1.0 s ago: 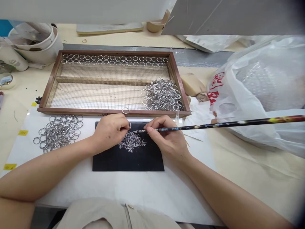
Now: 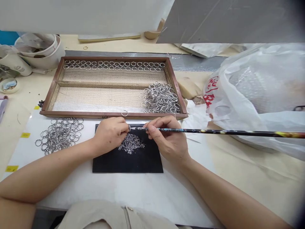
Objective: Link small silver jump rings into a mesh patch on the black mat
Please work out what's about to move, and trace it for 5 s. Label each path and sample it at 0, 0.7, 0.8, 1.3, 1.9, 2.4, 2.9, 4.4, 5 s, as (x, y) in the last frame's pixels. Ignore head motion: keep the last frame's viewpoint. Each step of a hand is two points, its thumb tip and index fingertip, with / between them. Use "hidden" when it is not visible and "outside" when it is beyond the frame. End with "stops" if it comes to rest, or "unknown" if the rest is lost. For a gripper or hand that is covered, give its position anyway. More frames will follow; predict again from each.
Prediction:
long black patterned picker pencil: (220, 132) (221, 133) (222, 134) (216, 127) (210, 126) (213, 128) (213, 128) (215, 128) (220, 137)

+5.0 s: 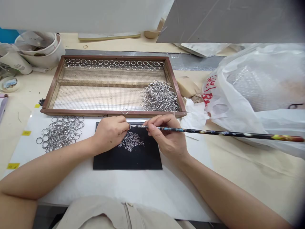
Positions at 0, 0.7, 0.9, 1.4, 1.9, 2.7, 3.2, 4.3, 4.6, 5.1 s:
long black patterned picker pencil: (217, 133) (219, 133) (220, 133) (208, 123) (205, 124) (221, 132) stops

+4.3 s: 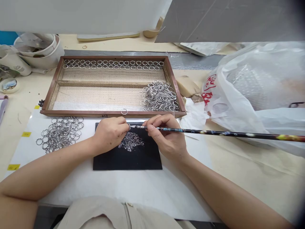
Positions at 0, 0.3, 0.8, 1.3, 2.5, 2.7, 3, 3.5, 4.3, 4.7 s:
long black patterned picker pencil: (220, 134) (220, 133) (220, 134) (204, 126) (201, 130) (203, 130) (203, 132) (204, 132) (197, 123) (197, 124)
right hand: (149, 125)/(156, 129) (148, 125)/(155, 129) (149, 126)/(155, 130) (144, 128)/(150, 130) (142, 128)/(147, 130) (142, 128)/(148, 130) (142, 129)/(148, 131) (143, 128)/(148, 131) (151, 122)/(157, 125) (149, 122)/(155, 125)

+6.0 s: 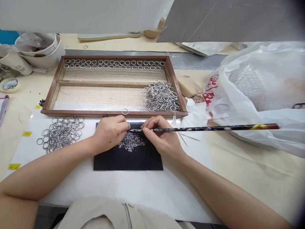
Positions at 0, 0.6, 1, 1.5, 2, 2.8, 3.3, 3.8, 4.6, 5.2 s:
long black patterned picker pencil: (204, 129) (205, 126) (205, 129) (204, 129) (205, 129) (198, 127) (206, 128) (210, 131) (210, 131) (201, 126)
right hand: (144, 128)/(150, 131) (150, 124)/(156, 127) (151, 125)/(157, 127) (149, 125)/(155, 127) (149, 125)/(155, 127) (143, 128)/(148, 131) (147, 126)/(153, 129) (151, 124)/(157, 127) (150, 124)/(157, 127) (144, 128)/(150, 131)

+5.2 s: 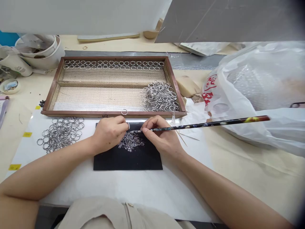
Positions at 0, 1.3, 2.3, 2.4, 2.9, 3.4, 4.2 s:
long black patterned picker pencil: (200, 125) (214, 132) (216, 131) (216, 131) (214, 128) (202, 124) (205, 127)
right hand: (143, 128)/(150, 131) (151, 126)/(157, 129) (151, 126)/(158, 130) (151, 126)/(157, 130) (153, 124)/(158, 127) (146, 127)/(152, 129) (146, 128)/(152, 131)

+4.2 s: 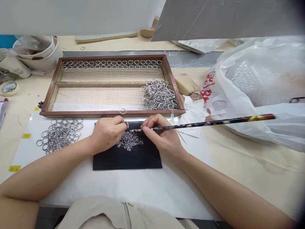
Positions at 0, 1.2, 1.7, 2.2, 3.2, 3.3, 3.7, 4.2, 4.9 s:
long black patterned picker pencil: (203, 124) (216, 129) (221, 126) (201, 122) (220, 132) (220, 132) (220, 132) (213, 120) (207, 118)
right hand: (144, 127)/(150, 129) (148, 124)/(154, 128) (150, 123)/(157, 126) (143, 127)/(149, 130) (150, 125)/(156, 128) (150, 125)/(156, 129) (149, 126)/(156, 129) stops

